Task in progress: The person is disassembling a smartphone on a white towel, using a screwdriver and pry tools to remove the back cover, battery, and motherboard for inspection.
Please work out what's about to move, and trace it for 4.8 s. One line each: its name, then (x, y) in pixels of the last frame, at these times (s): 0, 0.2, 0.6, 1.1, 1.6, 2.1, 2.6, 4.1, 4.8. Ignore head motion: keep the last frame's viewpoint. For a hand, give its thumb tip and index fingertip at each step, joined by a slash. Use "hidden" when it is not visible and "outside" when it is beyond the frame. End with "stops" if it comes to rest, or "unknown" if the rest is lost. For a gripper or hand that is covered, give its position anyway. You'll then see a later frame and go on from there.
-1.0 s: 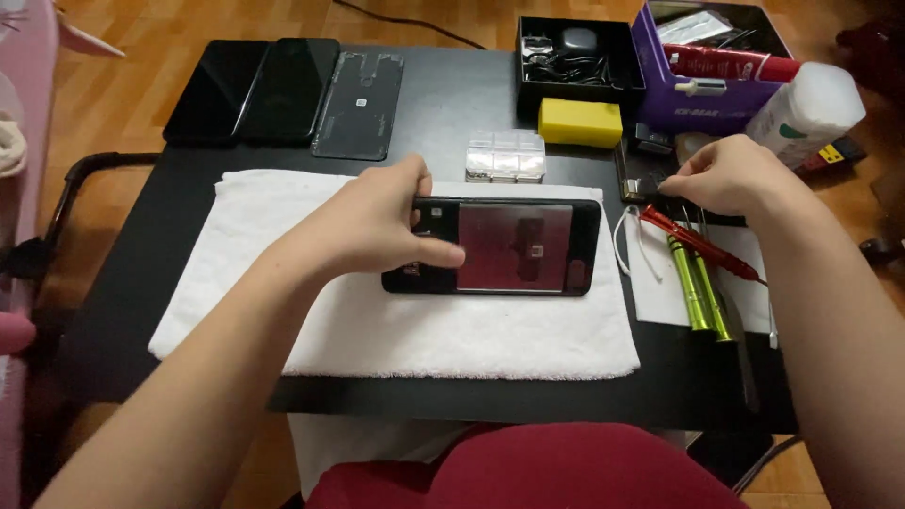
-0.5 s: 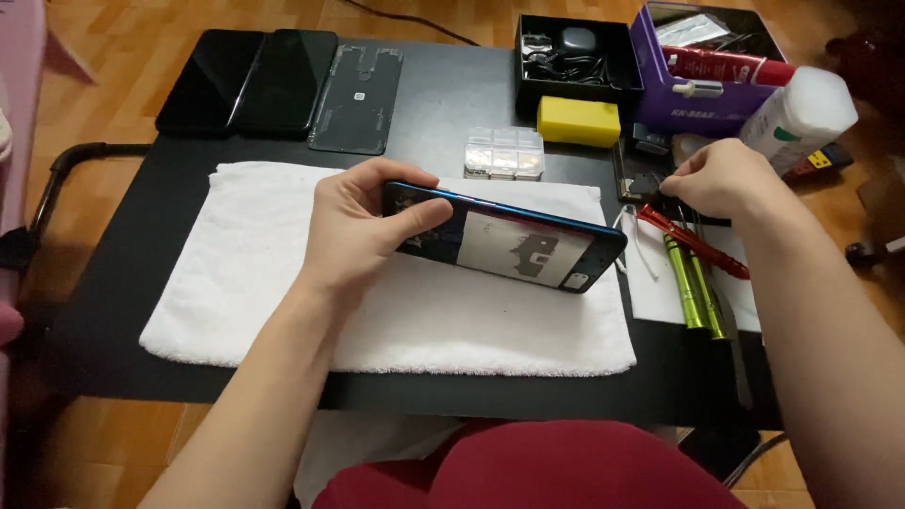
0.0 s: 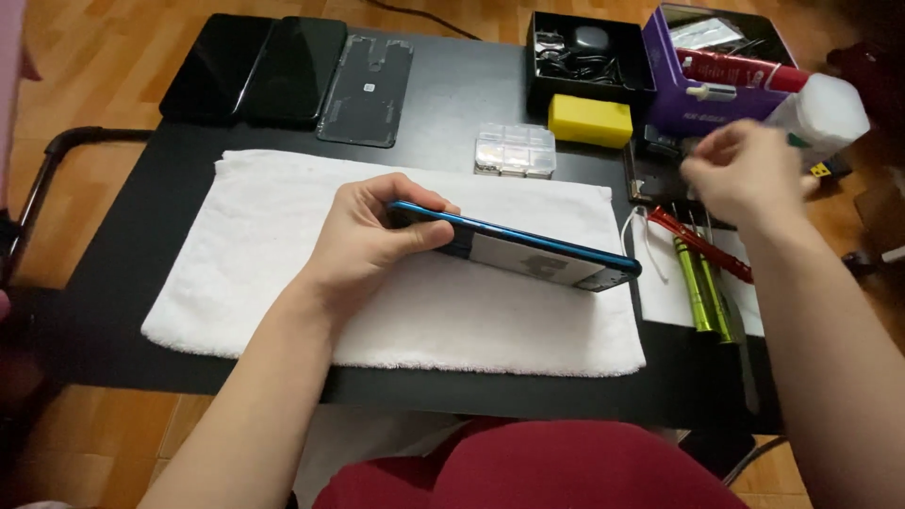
blue-edged smartphone without back cover: (512, 247) (513, 246) (512, 218) (528, 196) (505, 180) (507, 212) (507, 211) (501, 210) (512, 210)
small black SIM tray: (653, 135) (648, 101) (608, 154) (576, 164) (548, 173) (495, 125) (488, 124) (487, 115) (502, 48)
left hand: (452, 233)/(441, 214) (448, 229)/(441, 210) (441, 161)/(450, 158) (381, 159)/(440, 110) (432, 82)/(436, 87) (436, 96)/(457, 120) (435, 101)/(455, 121) (436, 103)/(458, 131) (439, 102)/(457, 135)
right hand: (682, 164)/(694, 159) (651, 101)/(649, 86) (622, 142)/(624, 136) (588, 182)/(569, 179) (544, 181)/(526, 180) (502, 110)/(513, 111) (492, 103)/(496, 109) (506, 132)/(488, 111) (512, 32)/(522, 75)

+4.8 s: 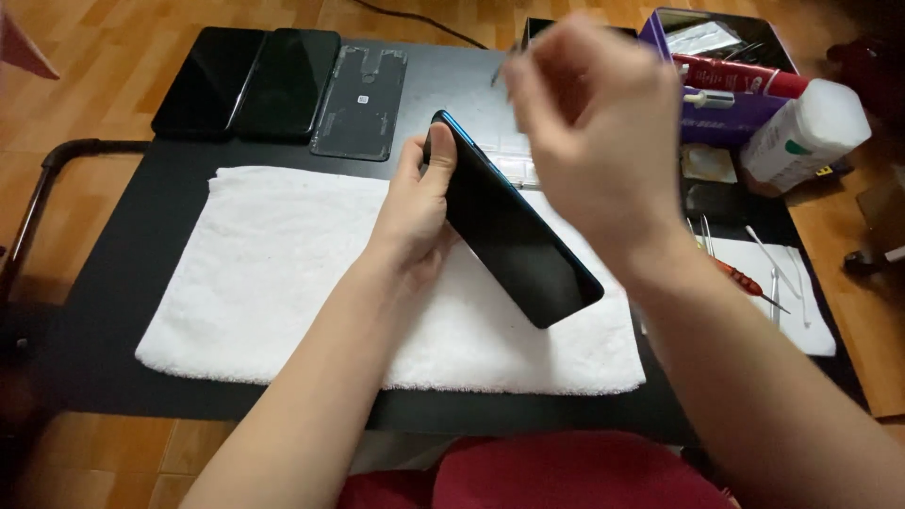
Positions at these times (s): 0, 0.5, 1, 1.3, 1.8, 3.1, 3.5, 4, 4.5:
blue-edged smartphone without back cover: (512, 229) (511, 229) (511, 229) (511, 228) (511, 230) (510, 228) (494, 215) (473, 218) (495, 233)
small black SIM tray: (499, 73) (505, 130) (495, 136) (495, 138) (482, 136) hidden hidden hidden hidden
left hand: (436, 123)/(456, 153) (436, 124)/(457, 151) (434, 124)/(454, 153) (434, 124)/(454, 154) (438, 127)/(456, 153) (433, 126)/(456, 152) (402, 129)/(427, 158) (404, 229)/(390, 163) (439, 242)/(422, 177)
right hand: (509, 58)/(520, 100) (508, 132)/(498, 130) (506, 140)/(500, 128) (502, 132)/(511, 120) (493, 145)/(488, 135) (494, 223)/(476, 161) (560, 283)/(536, 245) (569, 255)/(530, 192) (545, 276)/(549, 199)

